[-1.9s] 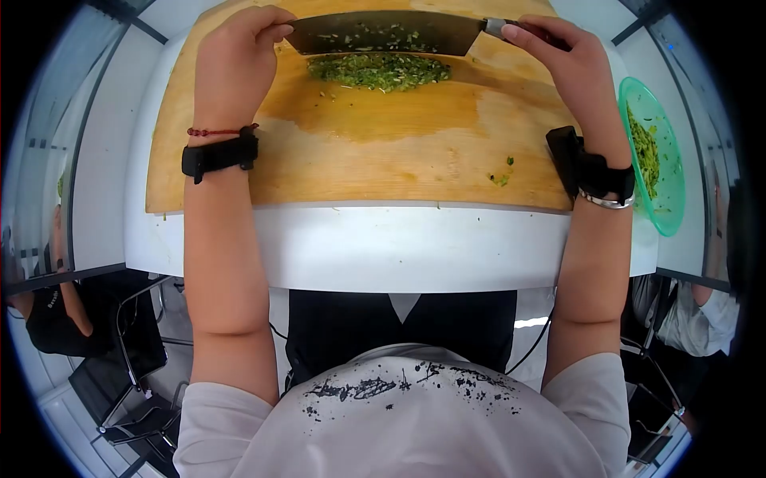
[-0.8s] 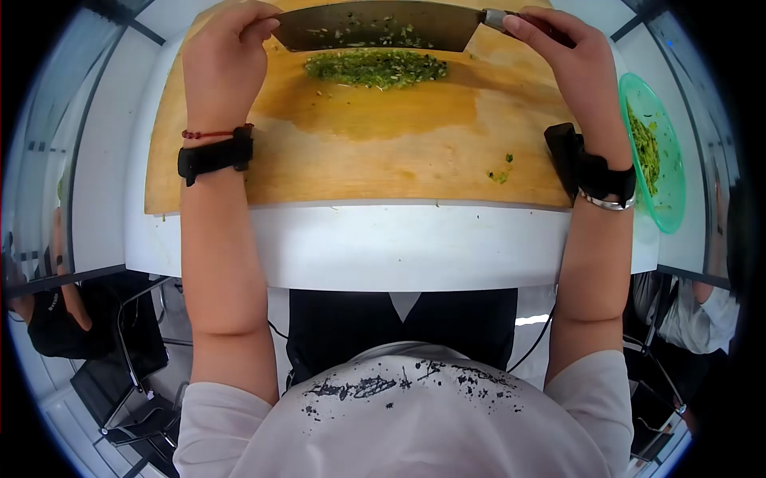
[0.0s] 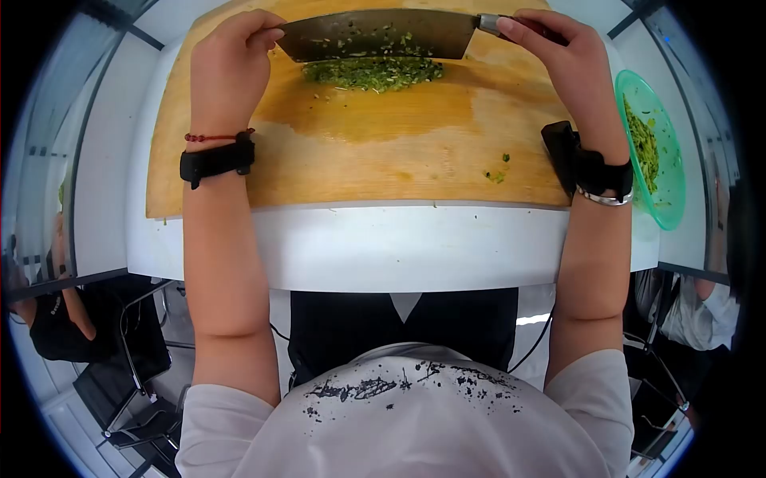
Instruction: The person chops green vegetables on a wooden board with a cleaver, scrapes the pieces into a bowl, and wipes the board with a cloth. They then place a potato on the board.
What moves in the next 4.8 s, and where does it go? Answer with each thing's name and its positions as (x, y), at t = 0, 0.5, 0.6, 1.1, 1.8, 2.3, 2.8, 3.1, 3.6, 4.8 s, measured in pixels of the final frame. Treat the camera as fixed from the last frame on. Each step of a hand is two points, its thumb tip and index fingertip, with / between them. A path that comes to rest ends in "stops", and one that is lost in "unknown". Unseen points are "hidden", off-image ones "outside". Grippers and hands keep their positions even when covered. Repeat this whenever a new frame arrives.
cleaver with red-brown handle: (400, 32) (397, 31) (398, 29) (402, 33) (399, 37) (396, 41) (399, 40) (402, 42) (403, 42) (413, 48)
right hand: (502, 26)/(517, 24) (496, 29)/(517, 23) (494, 22)/(522, 20) (499, 30)/(512, 28) (499, 32)/(515, 35) (497, 31)/(520, 40) (494, 29)/(532, 48) (495, 33)/(531, 57) (508, 29)/(529, 47) (525, 17)/(536, 49)

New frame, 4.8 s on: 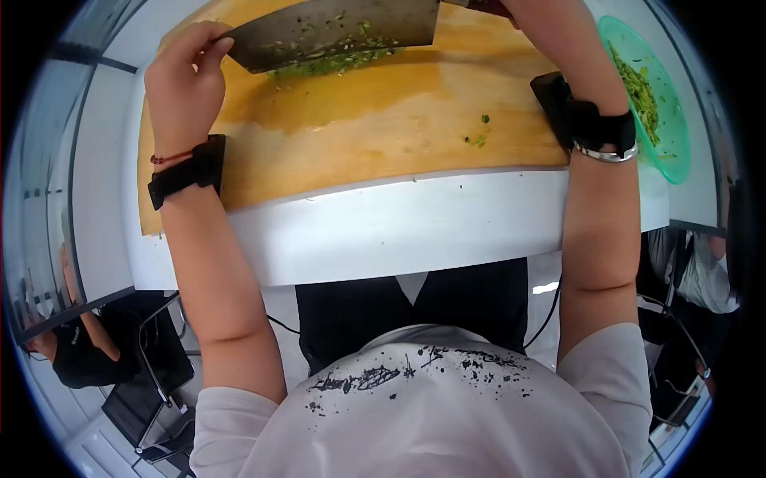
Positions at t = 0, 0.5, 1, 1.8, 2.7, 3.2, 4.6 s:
right hand: outside outside/(505, 13) outside/(506, 5) outside/(507, 16) outside/(504, 11) outside/(514, 8) outside/(511, 11)

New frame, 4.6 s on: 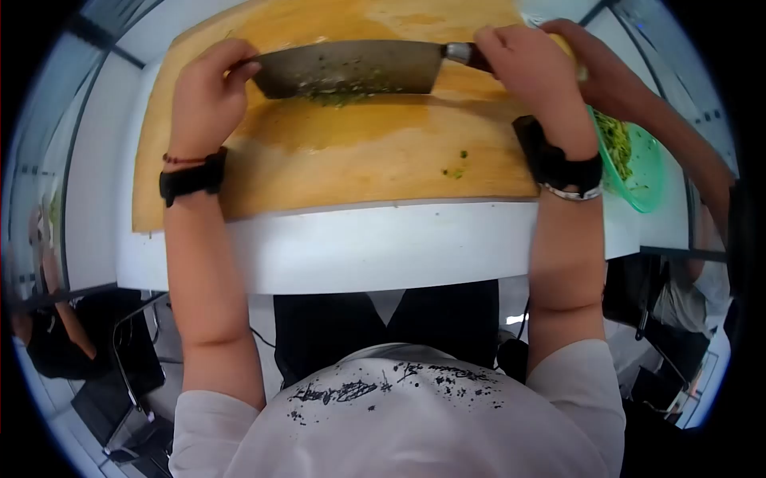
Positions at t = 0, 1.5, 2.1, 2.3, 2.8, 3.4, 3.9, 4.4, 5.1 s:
cleaver with red-brown handle: (369, 66) (457, 81) (370, 97) (335, 107) (279, 136) (302, 115) (496, 53) (681, 173) (670, 120)
pile of chopped green vegetables: (342, 97) (342, 97) (317, 87) (305, 91) (272, 100) (285, 87) (272, 98) stops
left hand: (247, 61)/(250, 52) (148, 194)/(151, 178) (137, 266)/(138, 253) (143, 272)/(143, 261) (157, 278)/(154, 272) (169, 278)/(167, 273) (178, 265)/(175, 259) (248, 242)/(237, 233) (201, 221)/(203, 204)
right hand: (485, 31)/(501, 58) (511, 132)/(494, 141) (424, 149)/(412, 151) (392, 157)/(385, 158) (315, 199)/(323, 202) (378, 175)/(370, 179) (592, 182)/(544, 145) (685, 236)/(678, 219) (686, 237)/(673, 204)

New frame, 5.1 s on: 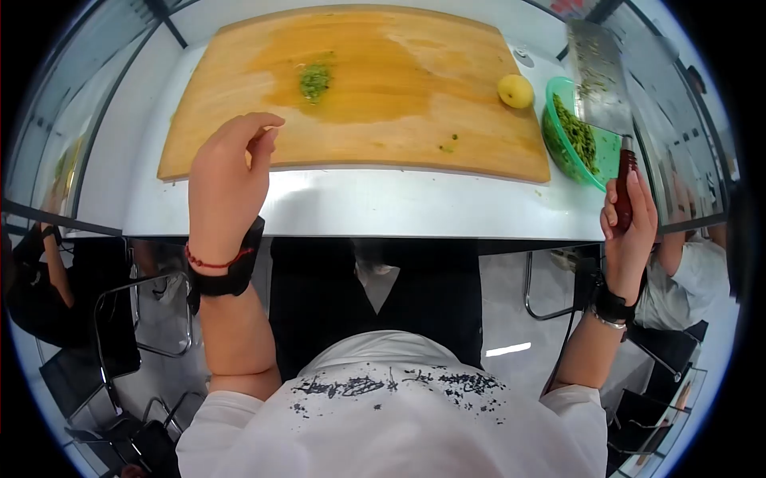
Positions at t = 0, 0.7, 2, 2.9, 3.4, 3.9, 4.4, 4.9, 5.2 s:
cleaver with red-brown handle: (604, 96) (386, 52) (349, 77) (318, 64) (415, 63) (440, 56) (408, 40) (396, 68) (400, 72)
pile of chopped green vegetables: (315, 81) (315, 81) (315, 81) (315, 81) (315, 81) (315, 81) (315, 81) (387, 77) (392, 83)
left hand: (267, 132)/(272, 121) (254, 121)/(247, 104) (243, 108)/(241, 110) stops
right hand: (633, 174)/(620, 159) (435, 82)/(428, 79) (398, 112)/(398, 107) (342, 94)/(342, 99) (457, 107)/(449, 100) (487, 91)/(480, 85) (460, 69)/(459, 51) (470, 116)/(457, 80) (479, 136)/(475, 98)

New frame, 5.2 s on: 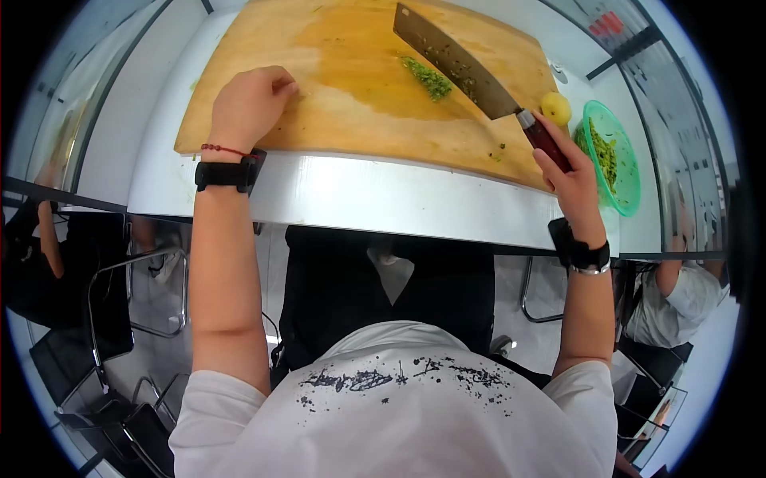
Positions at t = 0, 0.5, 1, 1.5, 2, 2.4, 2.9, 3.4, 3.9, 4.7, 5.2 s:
cleaver with red-brown handle: (467, 75) (437, 80) (464, 66) (435, 75) (519, 107) (497, 110) (460, 104) (454, 100) (481, 97) (645, 173) (605, 130)
pile of chopped green vegetables: (427, 79) (427, 79) (427, 79) (427, 79) (427, 79) (427, 79) (415, 74) (412, 73) (439, 70) (412, 75) (412, 75)
right hand: (535, 154)/(535, 116) (513, 124)/(502, 108) (523, 120)/(515, 106) (474, 119)/(463, 110) (548, 167)/(538, 152) (516, 162)/(503, 155) (467, 160)/(459, 155) (481, 153)/(462, 149) (516, 156)/(497, 158) (645, 222)/(651, 212) (626, 198)/(623, 180)

